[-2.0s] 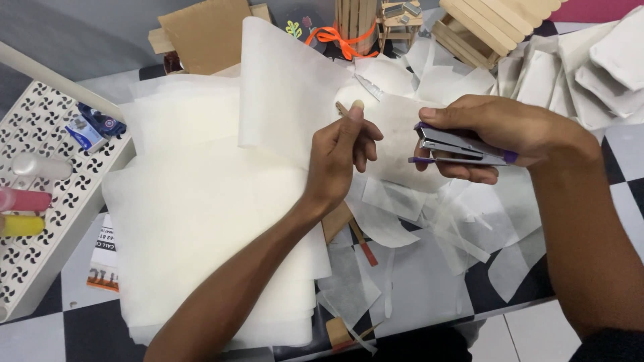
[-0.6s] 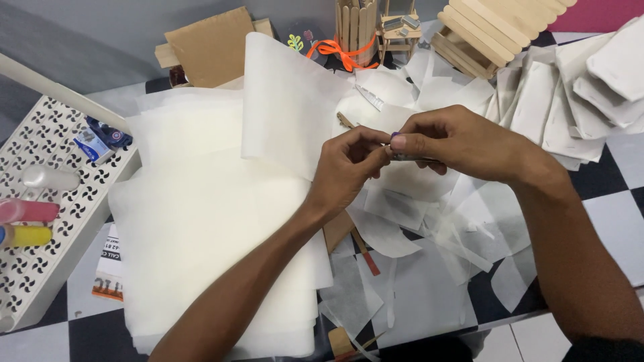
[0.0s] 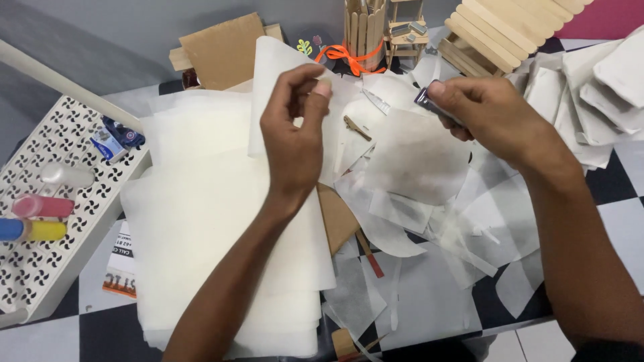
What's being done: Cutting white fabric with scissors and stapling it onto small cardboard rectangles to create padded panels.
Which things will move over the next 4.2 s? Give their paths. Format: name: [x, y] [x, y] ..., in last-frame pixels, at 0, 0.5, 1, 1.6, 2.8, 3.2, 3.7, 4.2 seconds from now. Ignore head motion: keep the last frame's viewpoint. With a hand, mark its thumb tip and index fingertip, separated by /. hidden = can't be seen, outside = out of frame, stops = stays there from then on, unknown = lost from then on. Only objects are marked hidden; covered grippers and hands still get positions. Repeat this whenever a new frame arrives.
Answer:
purple and silver stapler: [435, 104] [452, 121] [467, 85] [418, 124] [443, 124] [455, 119] [467, 118] [470, 117]
white fabric-wrapped cardboard panel: [419, 158] [419, 158] [422, 147] [358, 63] [380, 61] [392, 64] [400, 60] [399, 59]
left hand: [323, 88]/[324, 74] [290, 114]/[269, 64] [400, 147]/[395, 124] [346, 87]/[339, 85] [369, 108]/[354, 97] [380, 118]/[366, 106] [374, 128]/[363, 119] [386, 122]/[375, 108]
right hand: [426, 92]/[448, 121] [440, 143]/[457, 125] [448, 131]/[459, 76] [376, 128]/[382, 129] [408, 114]/[418, 100] [410, 112]/[425, 94] [415, 111]/[430, 101] [416, 113]/[435, 94]

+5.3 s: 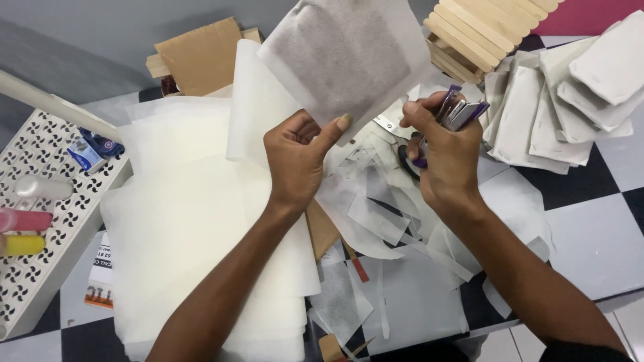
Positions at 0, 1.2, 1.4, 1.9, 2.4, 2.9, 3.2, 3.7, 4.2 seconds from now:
purple and silver stapler: [453, 119] [437, 132] [415, 139] [401, 131] [432, 130] [377, 152] [377, 150] [386, 155] [419, 125]
white fabric-wrapped cardboard panel: [345, 58] [375, 67] [351, 59] [344, 62] [374, 72] [357, 69] [359, 70] [367, 72] [343, 63]
left hand: [346, 124]/[338, 113] [369, 132]/[355, 113] [352, 123]/[340, 106] [351, 123]/[343, 112] [368, 130]/[362, 124] [346, 126]/[344, 125] [350, 127]/[348, 127] [358, 131]/[356, 130] [328, 108]/[328, 109]
right hand: [403, 107]/[420, 102] [388, 120]/[419, 122] [405, 104]/[391, 120] [379, 123]/[382, 119] [388, 120]/[400, 108] [383, 114]/[363, 141] [380, 116]/[372, 145] [380, 123]/[380, 146] [404, 100]/[405, 97]

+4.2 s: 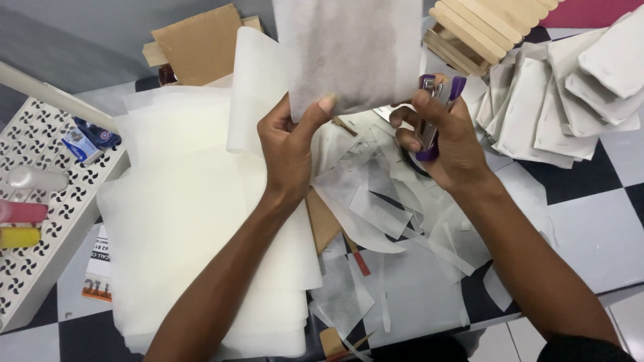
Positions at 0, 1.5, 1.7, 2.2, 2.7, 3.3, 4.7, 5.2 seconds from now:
purple and silver stapler: [435, 116] [383, 178] stops
white fabric-wrapped cardboard panel: [349, 52] [295, 50] [281, 54] [282, 52] [290, 57] [300, 58] [330, 64] [341, 63]
black-handled scissors: [392, 125] [403, 133] [404, 130] [387, 155] [387, 136] [389, 126] [404, 113] [413, 108]
left hand: [333, 99]/[333, 100] [334, 96]/[339, 81] [321, 94]/[328, 82] [326, 106]/[342, 90] [336, 106]/[358, 96] [347, 111]/[369, 103] [366, 126]/[376, 112] [369, 129]/[377, 115]
right hand: [412, 91]/[411, 89] [424, 161]/[421, 119] [425, 155]/[411, 105] [370, 193]/[364, 131] [366, 181]/[365, 130] [363, 170]/[367, 127] [374, 159]/[383, 116] [381, 153]/[387, 114]

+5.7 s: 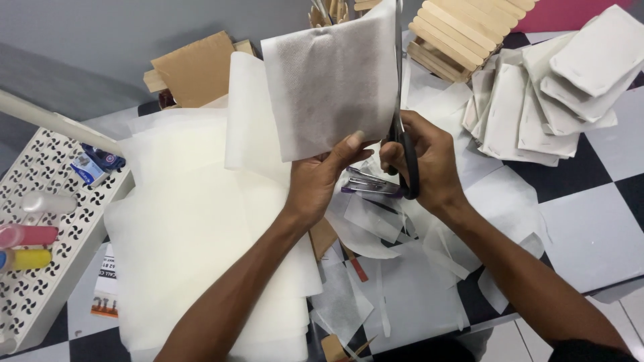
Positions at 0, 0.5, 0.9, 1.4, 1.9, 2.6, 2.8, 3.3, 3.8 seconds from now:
white fabric-wrapped cardboard panel: [330, 87] [329, 85] [321, 82] [358, 111] [344, 64] [313, 70] [318, 64] [357, 114] [356, 84]
black-handled scissors: [399, 109] [398, 97] [418, 82] [439, 69] [448, 63] [397, 87] [415, 87] [484, 57] [440, 64]
left hand: [358, 141]/[363, 128] [355, 137]/[360, 125] [349, 134]/[352, 126] [320, 135]/[317, 143] [354, 140]/[361, 123] [338, 124]/[339, 114] [333, 123]/[336, 114] [325, 143]/[332, 128] [319, 127]/[322, 96]
right hand: [377, 146]/[376, 119] [377, 123]/[374, 106] [393, 102]/[396, 89] [403, 104]/[412, 63] [400, 84]/[421, 67] [354, 125]/[375, 94] [367, 119]/[392, 85] [420, 76]/[465, 10] [391, 100]/[412, 62]

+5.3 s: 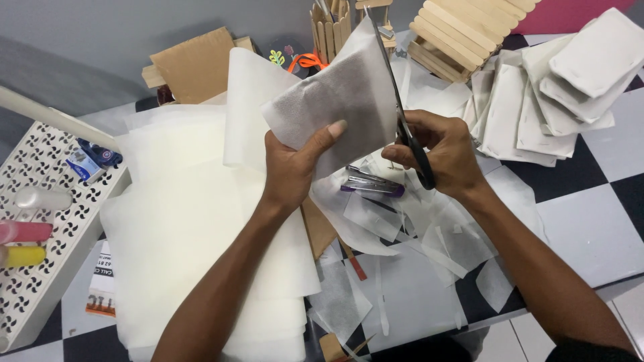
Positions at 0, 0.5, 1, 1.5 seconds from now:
white fabric-wrapped cardboard panel: [337, 106] [342, 113] [326, 102] [310, 88]
black-handled scissors: [399, 113] [407, 109] [414, 96] [377, 144]
left hand: [340, 125]/[335, 109] [344, 130]/[340, 120] [329, 118]/[319, 102] [276, 109]/[292, 93]
right hand: [379, 153]/[383, 120] [389, 148]/[393, 118] [391, 130]/[405, 101] [395, 171]/[380, 132]

